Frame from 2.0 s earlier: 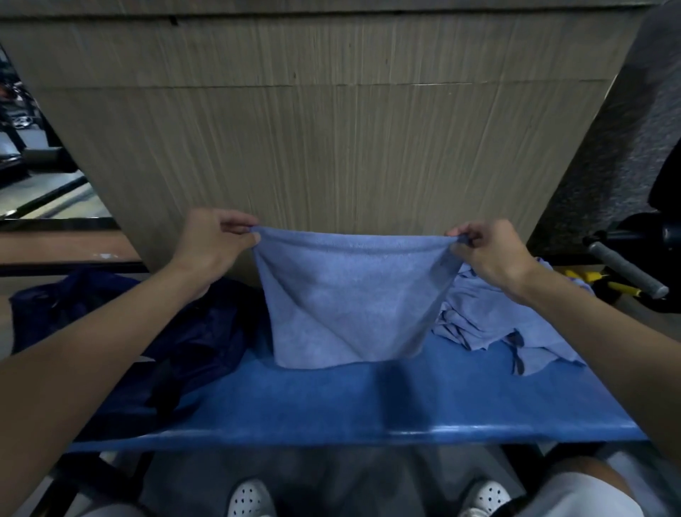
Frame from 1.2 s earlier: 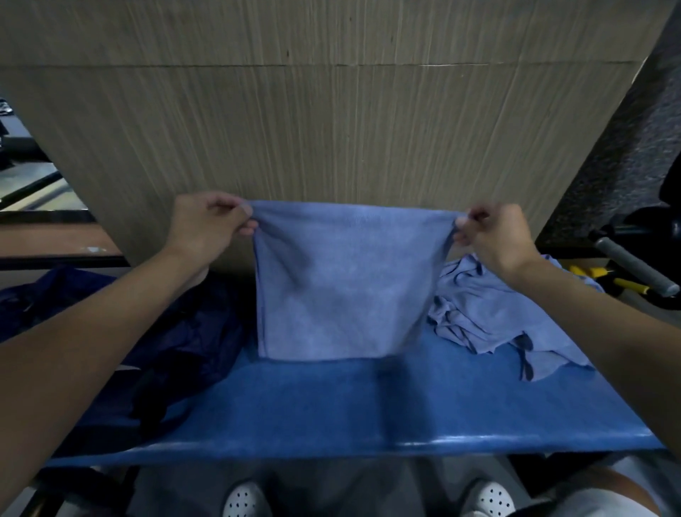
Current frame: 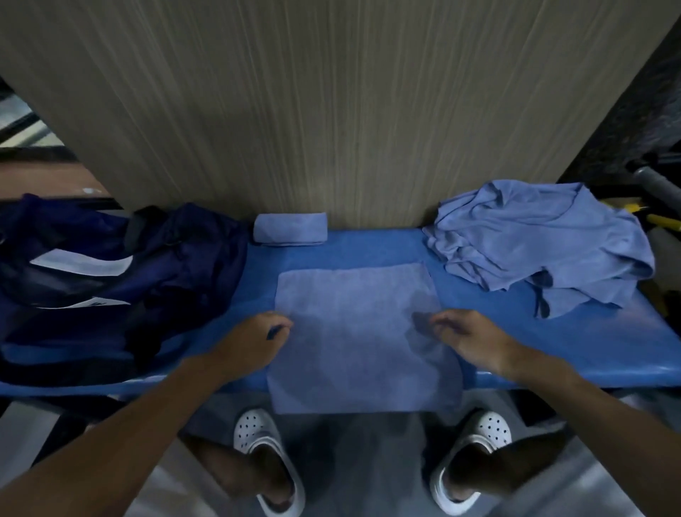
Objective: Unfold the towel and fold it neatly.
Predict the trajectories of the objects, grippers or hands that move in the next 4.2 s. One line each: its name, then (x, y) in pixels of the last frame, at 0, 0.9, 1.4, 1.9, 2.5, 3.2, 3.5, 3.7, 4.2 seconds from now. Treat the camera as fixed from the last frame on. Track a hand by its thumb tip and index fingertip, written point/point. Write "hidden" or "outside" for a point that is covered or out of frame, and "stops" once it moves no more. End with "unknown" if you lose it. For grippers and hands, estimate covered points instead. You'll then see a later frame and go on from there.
light blue towel: (360, 336) (360, 327) (362, 333) (362, 333) (363, 330) (388, 285) (394, 256) (388, 255) (371, 260)
left hand: (290, 328)/(291, 333) (286, 272)/(282, 272) (281, 290)/(282, 294) (291, 277)/(292, 276) (291, 282)/(294, 283) (273, 224)/(277, 213) (263, 194)/(264, 183) (253, 176)/(250, 167) (232, 138)/(224, 118)
right hand: (435, 330)/(427, 328) (422, 262)/(424, 270) (432, 284)/(443, 297) (422, 275)/(423, 278) (429, 268)/(433, 269) (501, 196)/(513, 202) (551, 179)/(549, 181) (541, 193)/(556, 186) (548, 190)/(548, 195)

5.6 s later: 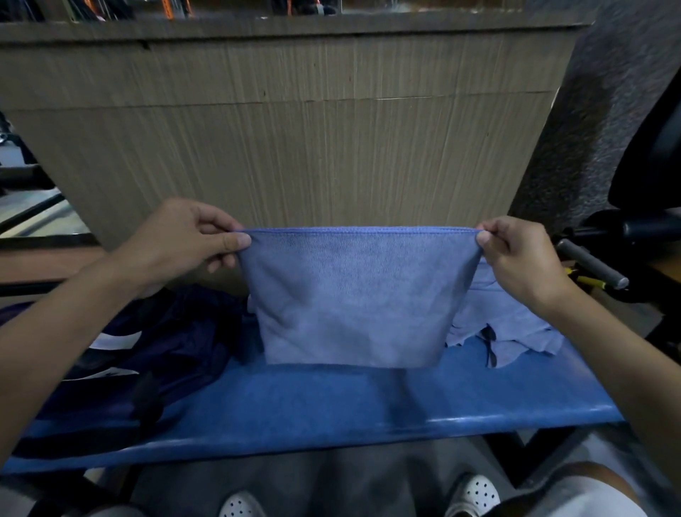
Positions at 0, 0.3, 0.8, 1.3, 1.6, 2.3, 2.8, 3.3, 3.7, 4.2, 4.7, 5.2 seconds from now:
light blue towel: (358, 296) (356, 302) (346, 261) (343, 375) (346, 401) (346, 377) (345, 373) (346, 372) (345, 374) (349, 374) (338, 377) (335, 377)
left hand: (247, 239)/(244, 239) (239, 236)/(243, 236) (232, 206)/(236, 207) (254, 416)/(253, 418) (251, 444)/(250, 446) (269, 351)/(273, 358) (275, 351)/(277, 350) (284, 345)/(284, 333) (331, 383)/(330, 355) (339, 370)/(331, 342) (297, 369)/(292, 347) (298, 370)/(291, 347)
right hand: (480, 231)/(472, 241) (481, 226)/(472, 233) (459, 196)/(452, 202) (454, 398)/(448, 411) (453, 430)/(456, 442) (415, 342)/(412, 350) (407, 339)/(405, 342) (411, 324)/(411, 330) (351, 374)/(354, 359) (370, 359)/(374, 344) (373, 364)/(375, 346) (368, 360)/(373, 345)

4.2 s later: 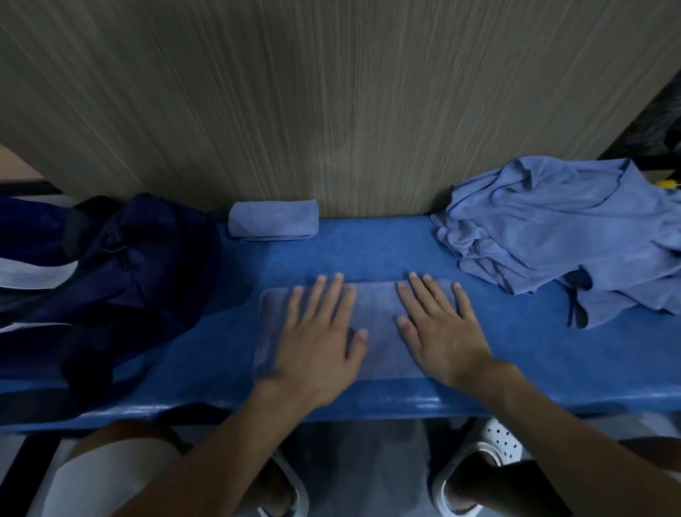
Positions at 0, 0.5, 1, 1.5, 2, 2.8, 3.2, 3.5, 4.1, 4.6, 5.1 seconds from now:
light blue towel: (372, 330) (356, 331) (352, 332) (349, 345) (363, 352) (360, 330) (360, 323) (360, 323) (363, 329) (361, 331) (361, 335)
left hand: (359, 328)/(347, 283) (300, 319)/(292, 285) (300, 320)/(291, 285) (287, 337)/(279, 328) (336, 344)/(337, 329) (332, 264)/(321, 270) (338, 260)/(330, 254) (327, 257)/(326, 258) (320, 265)/(325, 261) (322, 273)/(328, 276) (348, 293)/(348, 274)
right hand: (402, 310)/(407, 285) (406, 315)/(408, 286) (401, 311)/(404, 285) (389, 336)/(396, 317) (392, 311)/(404, 299) (387, 254)/(404, 253) (379, 268)/(390, 258) (389, 263)/(391, 262) (407, 271)/(401, 267) (409, 289)/(400, 286) (401, 283)/(394, 274)

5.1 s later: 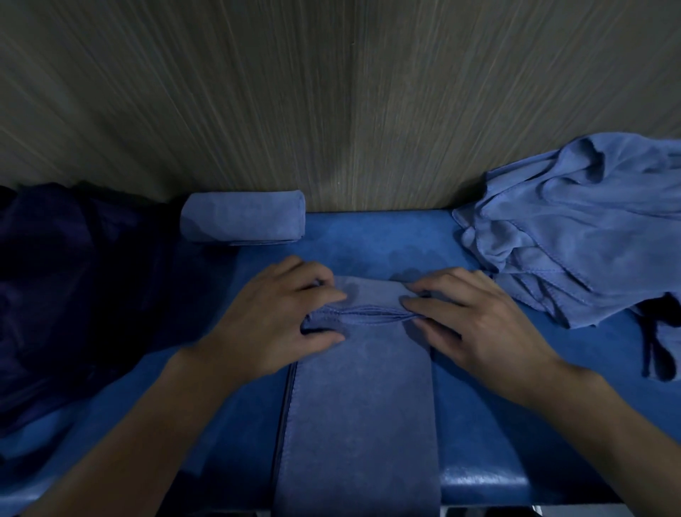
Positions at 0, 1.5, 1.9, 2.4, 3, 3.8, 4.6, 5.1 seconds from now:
light blue towel: (360, 392) (366, 396) (370, 375) (369, 386) (369, 374) (374, 352) (382, 337) (364, 224)
left hand: (342, 327)/(342, 297) (328, 314)/(323, 286) (320, 314)/(332, 284) (330, 332)/(324, 328) (335, 346)/(344, 291) (344, 332)/(356, 310) (352, 331)/(354, 287) (279, 254)/(275, 208)
right hand: (416, 315)/(405, 299) (402, 316)/(410, 303) (412, 310)/(408, 281) (411, 336)/(411, 341) (399, 346)/(395, 303) (427, 354)/(420, 334) (406, 373)/(406, 312) (381, 243)/(389, 198)

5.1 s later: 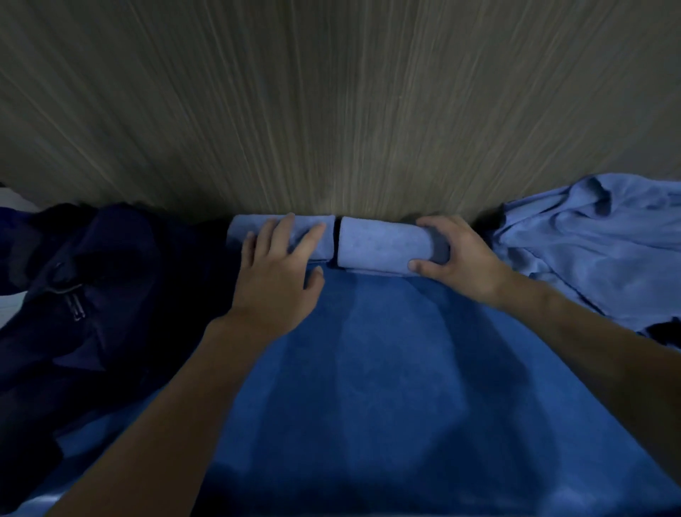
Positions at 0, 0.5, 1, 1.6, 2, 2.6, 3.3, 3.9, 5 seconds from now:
light blue towel: (389, 246) (387, 238) (417, 238) (389, 237) stops
light blue towel with Yoga Fitness logo: hidden hidden hidden (647, 260) outside (618, 292) (552, 322) (478, 335) (440, 372)
left hand: (316, 271)/(313, 229) (330, 271)/(338, 234) (423, 217)/(424, 215) outside outside (503, 366)/(511, 372) (511, 325)/(507, 334) (370, 346)/(361, 368) (266, 280)/(261, 306)
right hand: (409, 264)/(415, 223) (404, 242)/(429, 212) (496, 250)/(499, 225) outside outside (657, 361)/(655, 372) (628, 332)/(633, 305) (570, 340)/(597, 306) (636, 324)/(678, 373)

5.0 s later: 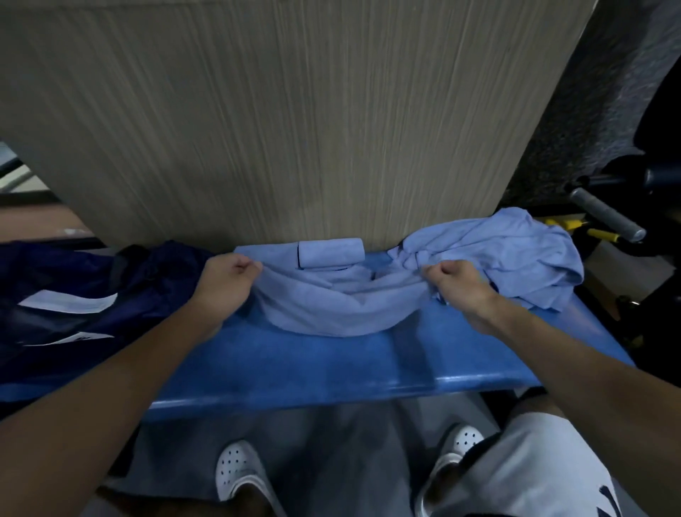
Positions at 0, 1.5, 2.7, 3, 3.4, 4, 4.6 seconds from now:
light blue towel with Yoga Fitness logo: (340, 301) (304, 262) (316, 262) (326, 271) (319, 219) (329, 338) (334, 349)
left hand: (256, 260)/(254, 276) (182, 188)/(187, 200) (198, 202)/(195, 208) (211, 210)/(215, 211) (203, 160)/(209, 160) (233, 384)/(232, 385) (266, 354)/(264, 364)
right hand: (424, 269)/(434, 284) (427, 191)/(424, 191) (439, 192)/(447, 203) (439, 196)/(442, 206) (446, 167)/(438, 170) (424, 348)/(423, 353) (409, 348)/(397, 344)

